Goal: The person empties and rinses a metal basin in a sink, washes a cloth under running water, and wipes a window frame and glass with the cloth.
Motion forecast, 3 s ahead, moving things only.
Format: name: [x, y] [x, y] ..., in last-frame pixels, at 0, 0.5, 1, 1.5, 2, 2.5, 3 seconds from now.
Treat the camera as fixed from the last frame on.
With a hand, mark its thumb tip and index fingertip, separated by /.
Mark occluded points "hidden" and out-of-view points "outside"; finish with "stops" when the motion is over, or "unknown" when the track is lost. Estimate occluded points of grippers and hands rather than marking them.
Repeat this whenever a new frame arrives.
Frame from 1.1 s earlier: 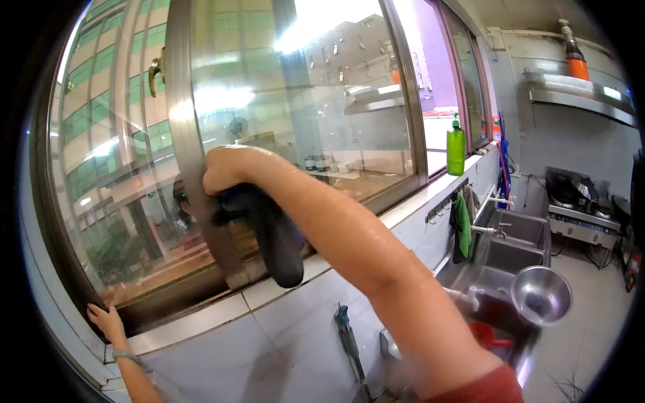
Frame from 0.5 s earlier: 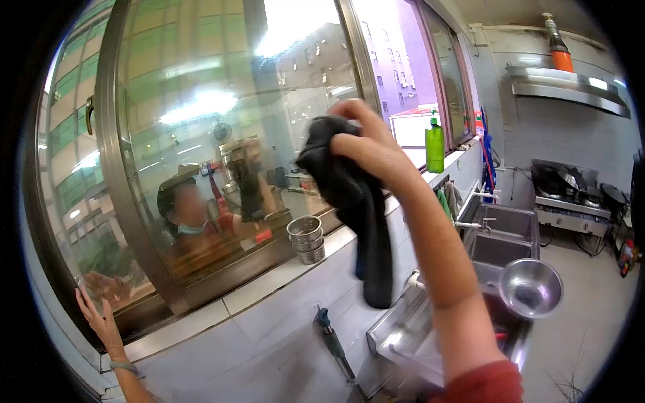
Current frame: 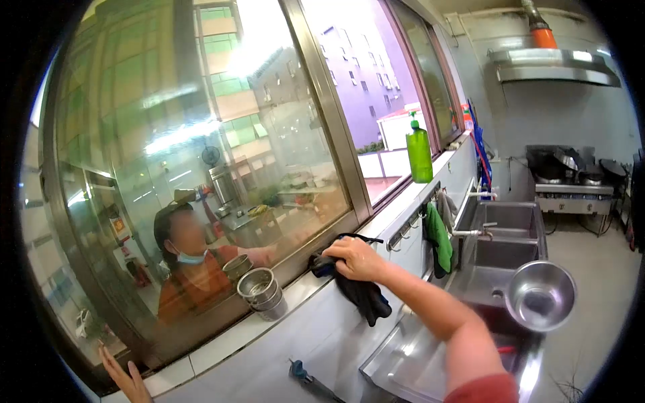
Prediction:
dark cloth: [353, 282] [386, 231] [400, 193] [387, 205] [366, 229] [348, 341] outside
left hand: [127, 359]/[103, 347] [120, 361]/[105, 356] [116, 360]/[101, 351] [120, 369]/[104, 357] [119, 373]/[103, 357] [113, 377]/[99, 366] outside
right hand: [340, 262]/[327, 254] [379, 209]/[372, 205] [398, 192]/[401, 181] [386, 202]/[393, 200] [356, 236]/[363, 234] [327, 330]/[331, 319] outside

